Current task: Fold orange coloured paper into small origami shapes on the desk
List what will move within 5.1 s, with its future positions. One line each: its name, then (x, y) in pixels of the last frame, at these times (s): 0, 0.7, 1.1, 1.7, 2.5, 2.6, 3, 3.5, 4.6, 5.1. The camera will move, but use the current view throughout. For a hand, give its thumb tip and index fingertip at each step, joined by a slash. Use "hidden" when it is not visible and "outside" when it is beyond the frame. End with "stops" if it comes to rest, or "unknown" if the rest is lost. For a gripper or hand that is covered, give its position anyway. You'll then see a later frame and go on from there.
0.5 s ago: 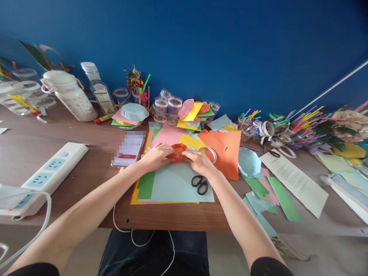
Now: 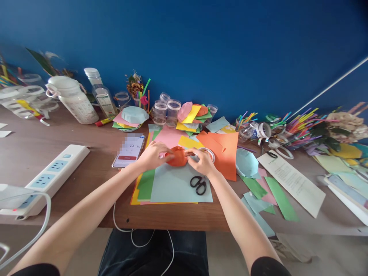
orange origami dish: (178, 156) (177, 161) (178, 165) (179, 165) (178, 167) (178, 167) (176, 166) (176, 163) (176, 167) (175, 171)
left hand: (172, 155)/(172, 154) (170, 152)/(170, 155) (173, 155)/(173, 159) (178, 158)/(176, 163) (172, 157)/(166, 165) (171, 158)/(167, 165) (171, 157)/(173, 160) (170, 155)/(175, 155) (179, 174)/(177, 150) (165, 161)/(160, 162)
right hand: (189, 157)/(185, 153) (180, 151)/(176, 147) (182, 153)/(182, 148) (184, 152)/(184, 150) (182, 153)/(181, 150) (182, 153)/(181, 150) (181, 155)/(180, 151) (181, 158)/(180, 147) (185, 160)/(184, 158) (185, 159)/(185, 158)

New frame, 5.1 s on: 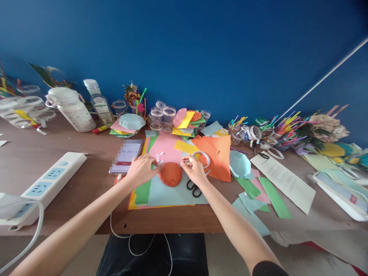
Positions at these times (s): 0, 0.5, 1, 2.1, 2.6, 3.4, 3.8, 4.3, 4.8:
orange origami dish: (171, 174) (172, 177) (172, 173) (172, 166) stops
left hand: (162, 165)/(156, 167) (169, 166)/(166, 165) (170, 162)/(165, 171) (169, 175)/(170, 175) (170, 175)/(172, 176) (166, 172)/(168, 176) (170, 178)/(170, 174) (169, 174)/(171, 175) (156, 166)/(163, 168)
right hand: (181, 163)/(181, 161) (179, 165)/(181, 160) (183, 162)/(184, 156) (176, 180)/(172, 173) (174, 177)/(171, 175) (178, 177)/(173, 172) (173, 176)/(170, 173) (173, 174)/(170, 173) (188, 168)/(177, 164)

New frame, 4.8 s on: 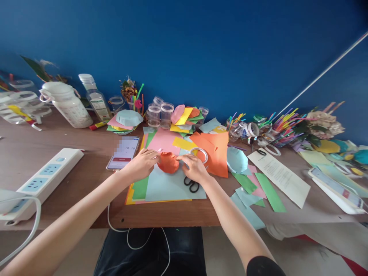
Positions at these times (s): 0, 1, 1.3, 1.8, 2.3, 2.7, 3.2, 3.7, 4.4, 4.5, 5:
left hand: (153, 162)/(160, 164) (162, 168)/(165, 167) (168, 171)/(168, 171) (166, 167)/(166, 171) (163, 166)/(167, 169) (169, 171)/(170, 171) (166, 164)/(170, 169) (166, 162)/(169, 163) (168, 164)/(173, 169) (168, 164)/(172, 167) (175, 171)/(178, 166)
right hand: (185, 164)/(175, 160) (178, 167)/(171, 164) (176, 168)/(171, 165) (175, 167)/(168, 166) (181, 170)/(173, 165) (177, 170)/(174, 167) (177, 169)/(173, 167) (186, 164)/(178, 162) (179, 167)/(175, 166) (178, 169)/(173, 165) (191, 166)/(179, 163)

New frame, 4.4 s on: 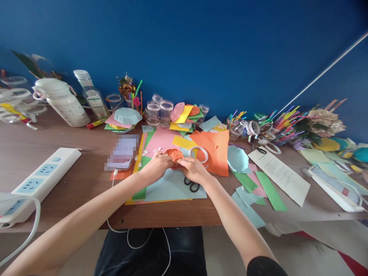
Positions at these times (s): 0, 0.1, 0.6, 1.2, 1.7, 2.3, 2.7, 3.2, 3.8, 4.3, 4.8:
left hand: (168, 163)/(173, 168) (168, 163)/(172, 167) (175, 170)/(178, 166) (175, 166)/(175, 168) (172, 165)/(173, 159) (173, 166)/(173, 166) (163, 157)/(168, 155) (167, 166)/(167, 168) (169, 168)/(169, 168) (169, 168)/(169, 171) (167, 167)/(164, 173)
right hand: (179, 167)/(175, 165) (178, 168)/(173, 164) (191, 165)/(179, 162) (182, 168)/(176, 165) (183, 167)/(178, 165) (179, 165)/(175, 160) (181, 166)/(176, 162) (183, 163)/(178, 162) (178, 171)/(172, 170) (185, 163)/(181, 157) (241, 171)/(237, 165)

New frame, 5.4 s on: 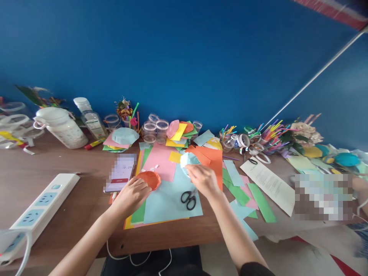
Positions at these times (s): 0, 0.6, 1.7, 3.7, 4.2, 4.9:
orange origami dish: (148, 181) (148, 183) (148, 183) (145, 182) (145, 184) (147, 190)
light blue origami dish: (190, 163) (174, 169) (172, 173) (167, 168) stops
light blue origami dish: hidden (173, 175) (198, 178) (198, 173) stops
left hand: (149, 189)/(149, 193) (159, 164)/(159, 164) (161, 165)/(160, 168) (142, 171)/(140, 171) (144, 174)/(143, 173) (147, 175)/(147, 178)
right hand: (191, 170)/(184, 168) (189, 166)/(190, 162) (208, 171)/(205, 166) (215, 164)/(218, 158) (221, 159)/(223, 155) (221, 163)/(220, 158)

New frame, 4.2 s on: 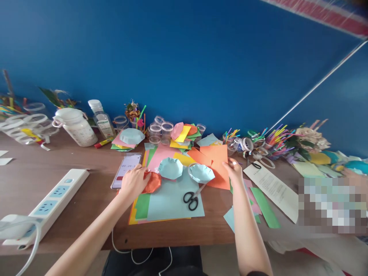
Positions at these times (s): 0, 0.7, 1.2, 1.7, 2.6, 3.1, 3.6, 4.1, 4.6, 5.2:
orange origami dish: (150, 182) (152, 188) (153, 188) (150, 188) (150, 188) (150, 188) (150, 188) (151, 189) (175, 180) (169, 168)
folded yellow paper square: hidden hidden (229, 156) (221, 154) (182, 181) (187, 207) (187, 206) (181, 201) stops
folded green paper square: hidden hidden hidden (202, 146) (164, 173) (171, 167) stops
left hand: (148, 173)/(147, 172) (152, 174)/(151, 177) (153, 175)/(153, 177) (167, 172)/(167, 167) (163, 176)/(162, 176) (167, 165)/(162, 164) (153, 165)/(151, 164) (148, 178)/(148, 180) (160, 172)/(163, 170) (155, 166)/(164, 160)
right hand: (224, 161)/(226, 158) (224, 165)/(223, 161) (225, 162)/(227, 157) (229, 160)/(231, 149) (193, 180)/(196, 173) (199, 199)/(198, 190) (200, 196)/(198, 188) (197, 190)/(196, 185) (182, 173)/(177, 177) (182, 160)/(184, 159)

